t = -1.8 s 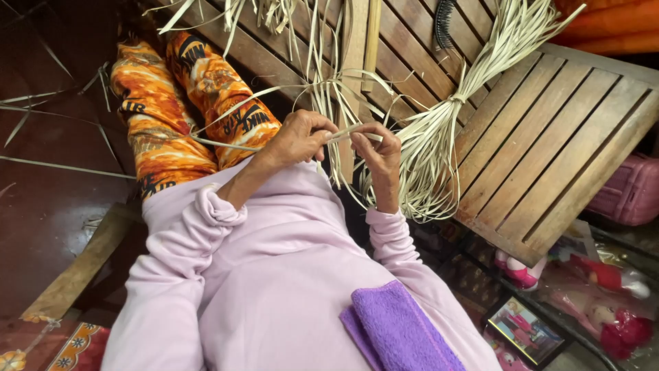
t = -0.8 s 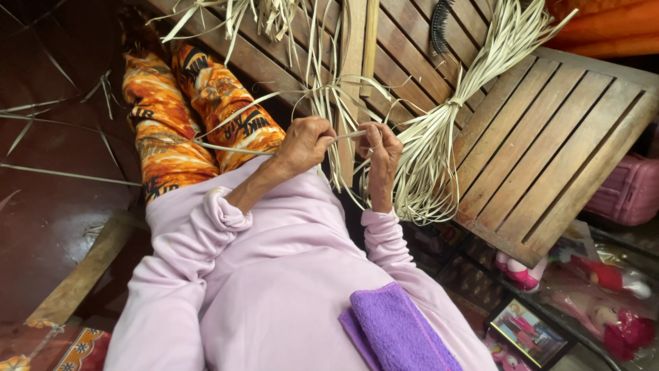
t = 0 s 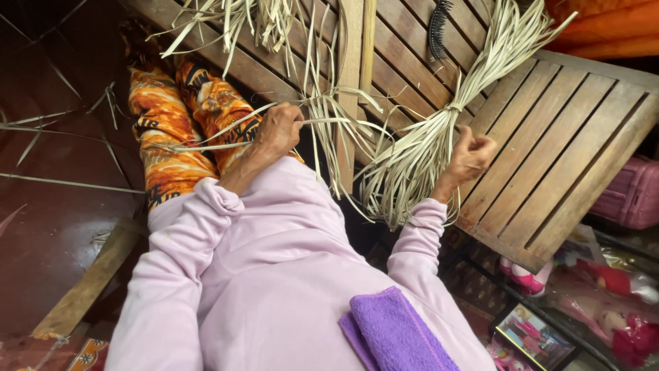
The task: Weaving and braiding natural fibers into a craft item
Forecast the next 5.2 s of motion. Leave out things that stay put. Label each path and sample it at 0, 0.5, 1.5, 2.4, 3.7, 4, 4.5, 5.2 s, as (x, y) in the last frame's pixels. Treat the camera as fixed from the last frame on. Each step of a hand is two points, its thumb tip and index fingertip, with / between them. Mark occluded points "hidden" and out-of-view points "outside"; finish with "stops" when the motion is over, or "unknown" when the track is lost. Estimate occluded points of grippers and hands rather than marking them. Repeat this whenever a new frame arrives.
long pale fiber strip: (305, 122) (314, 108) (318, 93) (311, 88) (318, 93) (317, 92) (319, 93) (321, 96)
left hand: (300, 123)/(301, 122) (310, 111)/(311, 109) (308, 92)/(310, 94) (307, 93)/(308, 93) (314, 94)/(311, 94) (313, 94)/(312, 93) (322, 95)/(312, 97) (314, 96)/(318, 98)
right hand: (463, 127)/(475, 139) (331, 109)/(330, 99) (335, 91)/(336, 88) (321, 99)/(317, 78) (319, 104)/(321, 108) (322, 101)/(321, 109) (326, 86)/(324, 94) (326, 109)/(321, 105)

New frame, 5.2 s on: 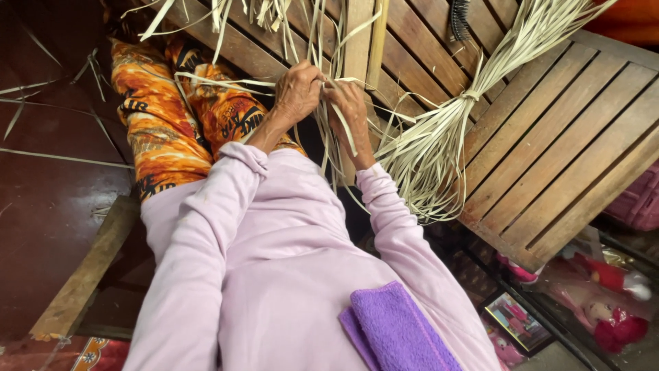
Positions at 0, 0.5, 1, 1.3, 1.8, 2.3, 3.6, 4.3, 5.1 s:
long pale fiber strip: (323, 81) (329, 86) (327, 87) (329, 86) (330, 82) (333, 88) (331, 87) (321, 81) (305, 87)
left hand: (315, 80)/(321, 81) (323, 78)/(317, 80) (325, 87)/(321, 84) (333, 90)/(321, 89) (325, 90)/(325, 86) (332, 89)/(326, 87) (333, 90)/(324, 91) (336, 81)/(320, 86) (305, 85)/(306, 84)
right hand: (329, 98)/(323, 94) (336, 102)/(334, 95) (330, 92)/(331, 100) (331, 93)/(333, 97) (335, 88)/(334, 88) (334, 103)/(329, 103) (339, 105)/(338, 103) (314, 114)/(324, 107) (307, 104)/(322, 97)

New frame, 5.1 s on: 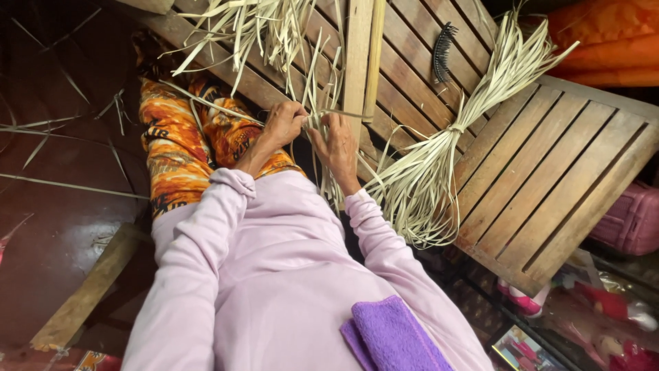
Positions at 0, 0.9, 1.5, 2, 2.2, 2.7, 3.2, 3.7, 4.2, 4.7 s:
partly woven bunch of pale fiber strips: (314, 120) (309, 114) (316, 111) (318, 109) (321, 108) (323, 108) (329, 112) (328, 104) stops
long pale fiber strip: (307, 116) (300, 114) (312, 112) (316, 110) (312, 112) (312, 117) (319, 127) (310, 103) (313, 88) hidden
left hand: (307, 116)/(308, 115) (300, 111)/(304, 111) (311, 114)/(312, 112) (313, 110)/(308, 112) (310, 113)/(309, 111) (310, 110)/(310, 110) (319, 104)/(311, 109) (317, 93)/(310, 98) (316, 90)/(314, 89) (327, 70)/(317, 86)
right hand: (309, 128)/(322, 123) (311, 124)/(314, 115) (309, 121)/(307, 115) (317, 114)/(321, 114) (312, 124)/(307, 120) (318, 128)/(313, 125) (343, 166)/(340, 168) (328, 117)/(346, 93) (321, 115)/(317, 117) (326, 127)/(326, 126)

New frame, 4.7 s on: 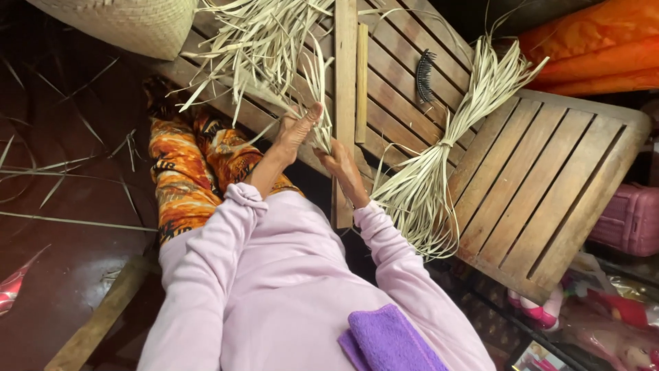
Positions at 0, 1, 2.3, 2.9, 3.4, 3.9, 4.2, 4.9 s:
partly woven bunch of pale fiber strips: (322, 130) (321, 125) (317, 129) (315, 126) (313, 127) (310, 123) (303, 127) (303, 127)
thin pale fiber strip: hidden hidden hidden hidden hidden (226, 116) (248, 118) (250, 152)
left hand: (317, 101)/(309, 116) (318, 30)/(325, 37) (313, 128)/(309, 128) (314, 127)/(308, 131) (244, 88)/(231, 80) (217, 70)/(219, 67) (202, 86)/(203, 78) (243, 165)/(245, 162)
right hand: (319, 151)/(320, 151) (333, 158)/(331, 141) (319, 129)/(319, 130) (318, 132)/(319, 131) (330, 132)/(330, 131) (330, 133)/(331, 133) (294, 131)/(294, 126) (246, 141)/(240, 142)

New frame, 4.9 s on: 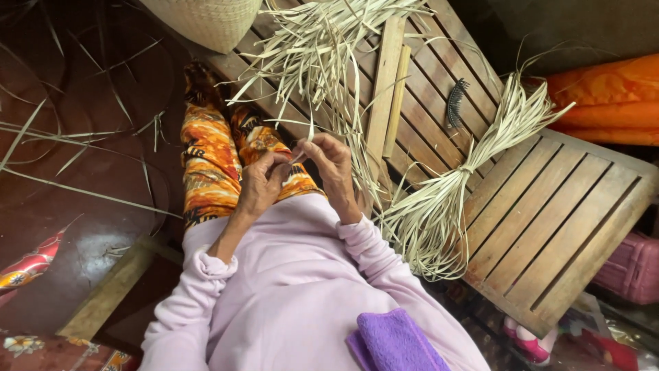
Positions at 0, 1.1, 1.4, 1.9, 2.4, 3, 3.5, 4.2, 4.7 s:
thin pale fiber strip: (301, 153) (364, 138) (344, 158) (375, 152) (384, 151) (363, 145) (368, 170) (384, 189) (401, 185)
flat pale fiber strip: hidden hidden hidden hidden (287, 95) (286, 130) (300, 128) (261, 115) (278, 128)
left hand: (287, 164)/(290, 161) (281, 180)/(285, 178) (295, 174)/(301, 170) (318, 157)/(319, 154) (280, 54)/(284, 65) (295, 153)/(297, 160) (296, 147)/(297, 150) (267, 110)/(269, 110) (239, 86)/(245, 86)
right hand: (303, 142)/(297, 142) (411, 113)/(413, 113) (381, 124)/(403, 113) (325, 164)/(327, 168) (337, 164)/(336, 161) (300, 145)/(290, 146) (302, 197)/(303, 199) (343, 204)/(344, 201) (365, 187)/(370, 191)

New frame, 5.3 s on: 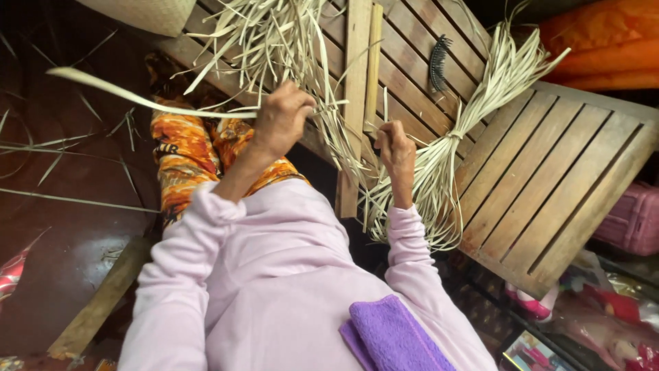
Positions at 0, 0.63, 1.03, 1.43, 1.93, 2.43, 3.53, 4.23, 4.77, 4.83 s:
thin pale fiber strip: (386, 126) (391, 128) (360, 126) (378, 142) (377, 141) (376, 139) (388, 125) stops
flat pale fiber strip: (221, 114) (268, 124) stops
left hand: (310, 105)/(312, 103) (321, 111)/(319, 109) (320, 112)/(322, 109) (319, 117)/(321, 110) (322, 113)/(322, 114) (320, 111)/(319, 114) (317, 113)/(317, 112) (321, 116)/(321, 109) (321, 114)/(317, 116) (321, 115)/(317, 116)
right hand: (378, 131)/(380, 131) (362, 126)/(363, 126) (339, 116)/(338, 116) (336, 114)/(335, 113) (334, 113)/(334, 114) (326, 110)/(329, 107) (353, 112)/(351, 114) (347, 114)/(344, 117) stops

